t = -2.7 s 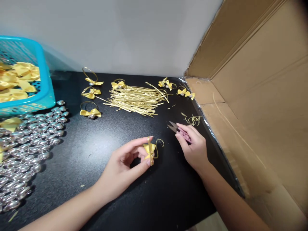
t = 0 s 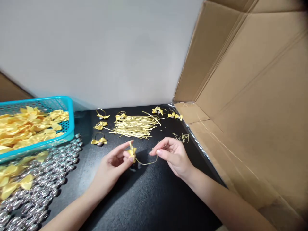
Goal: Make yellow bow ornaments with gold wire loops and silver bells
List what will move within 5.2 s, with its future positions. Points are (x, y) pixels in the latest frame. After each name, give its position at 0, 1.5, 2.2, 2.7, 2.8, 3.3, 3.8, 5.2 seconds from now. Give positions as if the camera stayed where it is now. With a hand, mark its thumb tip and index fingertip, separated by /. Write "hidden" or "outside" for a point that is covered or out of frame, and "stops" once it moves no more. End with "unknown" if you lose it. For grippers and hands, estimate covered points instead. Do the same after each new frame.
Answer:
needle with gold thread: (148, 162) (140, 162) (142, 159) (141, 160) (140, 161) (142, 165) stops
left hand: (135, 156)/(134, 142) (136, 162)/(136, 146) (135, 161)/(135, 146) (135, 161)/(135, 145) (136, 161)/(136, 145) (136, 161)/(136, 146) (137, 160)/(138, 147) (136, 161)/(139, 148)
right hand: (154, 152)/(157, 151) (142, 158)/(142, 162) (144, 150)/(142, 151) (144, 153)/(140, 151) (143, 156)/(140, 153) (144, 154)/(143, 160) (143, 155)/(151, 163) (141, 157)/(148, 165)

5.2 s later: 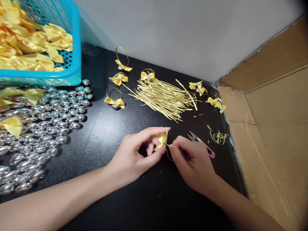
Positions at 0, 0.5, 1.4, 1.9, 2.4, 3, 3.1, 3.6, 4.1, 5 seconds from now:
yellow bow ornament with gold loop: (163, 141) (161, 138) (160, 138) (157, 133) (157, 134) (163, 139) (163, 139) (153, 129) (148, 120) (163, 130)
needle with gold thread: (169, 156) (174, 158) (175, 140) (168, 133) (170, 130) (166, 126) (165, 123) (171, 151) (183, 129) hidden
left hand: (161, 148)/(169, 133) (161, 148)/(165, 131) (161, 143)/(159, 135) (162, 142)/(156, 118) (161, 145)/(160, 125) (170, 144)/(165, 140) (169, 143)/(166, 143) (159, 134)/(154, 132) (152, 120)/(148, 123) (161, 134)/(152, 134)
right hand: (171, 146)/(179, 162) (178, 139)/(184, 156) (179, 132)/(177, 138) (169, 155)/(163, 150) (169, 140)/(164, 144) (174, 139)/(168, 144) (172, 139)/(168, 145) (177, 168)/(190, 180) (211, 138)/(211, 149) (165, 146)/(166, 147)

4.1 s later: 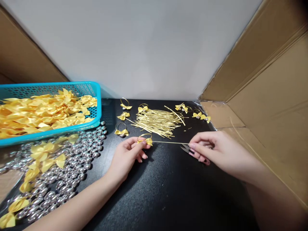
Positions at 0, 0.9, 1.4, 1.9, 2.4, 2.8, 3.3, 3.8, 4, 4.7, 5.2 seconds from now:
yellow bow ornament with gold loop: (146, 141) (155, 145) (157, 148) (157, 149) (157, 149) (156, 149) (156, 151) (156, 152) stops
left hand: (148, 140)/(146, 143) (153, 149)/(148, 150) (157, 153)/(151, 152) (156, 154)/(148, 153) (159, 156)/(151, 155) (157, 155)/(151, 158) (155, 155)/(155, 161) (153, 154)/(153, 161) (152, 155)/(151, 162) (152, 159)/(152, 164) (152, 160)/(153, 165)
right hand: (190, 145)/(193, 154) (158, 157)/(160, 158) (160, 157)/(161, 159) (160, 158)/(160, 160) (159, 158)/(161, 160) (158, 156)/(161, 159) (161, 158)/(162, 160) (161, 161)/(163, 163) stops

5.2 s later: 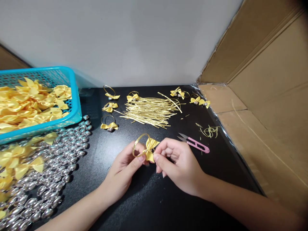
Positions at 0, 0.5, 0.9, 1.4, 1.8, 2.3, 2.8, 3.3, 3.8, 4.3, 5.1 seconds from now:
yellow bow ornament with gold loop: (149, 148) (148, 148) (147, 149) (146, 148) (147, 149) (146, 150) (147, 151) (146, 154) (147, 155) (147, 155) (145, 152)
left hand: (143, 156)/(145, 161) (143, 155)/(145, 162) (144, 157)/(145, 163) (143, 157)/(144, 163) (144, 156)/(144, 163) (145, 160)/(146, 167) (147, 156)/(140, 153) (146, 150)/(142, 169) (142, 155)/(141, 162) (139, 158)/(139, 167) (141, 159)/(133, 174)
right hand: (154, 158)/(157, 160) (154, 159)/(156, 162) (151, 160)/(155, 162) (151, 161)/(155, 162) (151, 161)/(156, 163) (150, 161)/(155, 164) (149, 160)/(155, 162) (151, 161)/(154, 165) (154, 159)/(154, 167) (156, 161)/(153, 168) (154, 160)/(155, 166)

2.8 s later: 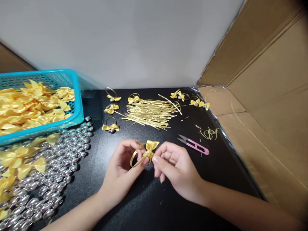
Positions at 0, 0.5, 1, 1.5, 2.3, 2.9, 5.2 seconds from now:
yellow bow ornament with gold loop: (148, 152) (146, 155) (148, 156) (148, 156) (146, 153) (148, 153) (142, 150)
left hand: (148, 157)/(141, 154) (147, 151)/(142, 170) (143, 156)/(142, 163) (140, 159)/(140, 167) (142, 160)/(133, 175) (140, 158)/(136, 169) unknown
right hand: (149, 161)/(155, 163) (151, 162)/(154, 166) (154, 160)/(154, 168) (156, 162)/(154, 169) (154, 161)/(155, 167) (155, 161)/(155, 167) (146, 164)/(148, 161)

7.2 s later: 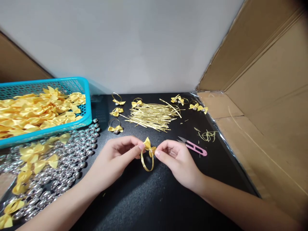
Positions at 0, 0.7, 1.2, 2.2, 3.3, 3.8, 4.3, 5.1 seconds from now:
yellow bow ornament with gold loop: (148, 150) (149, 151) (152, 149) (152, 150) (157, 152) (155, 152) (152, 146) (148, 142)
needle with gold thread: hidden hidden hidden hidden hidden hidden (156, 155) (162, 143)
left hand: (146, 148)/(146, 155) (148, 147)/(148, 147) (153, 149)/(154, 150) (152, 155)/(152, 155) (154, 155)/(157, 155) (153, 155)/(153, 155) (149, 147)/(148, 148) (144, 143)/(144, 144)
right hand: (154, 153)/(156, 156) (154, 152)/(154, 155) (157, 150)/(156, 151) (157, 149)/(157, 154) (162, 152)/(159, 160) (163, 154)/(158, 158) (168, 163)/(163, 170) (174, 142)/(173, 140)

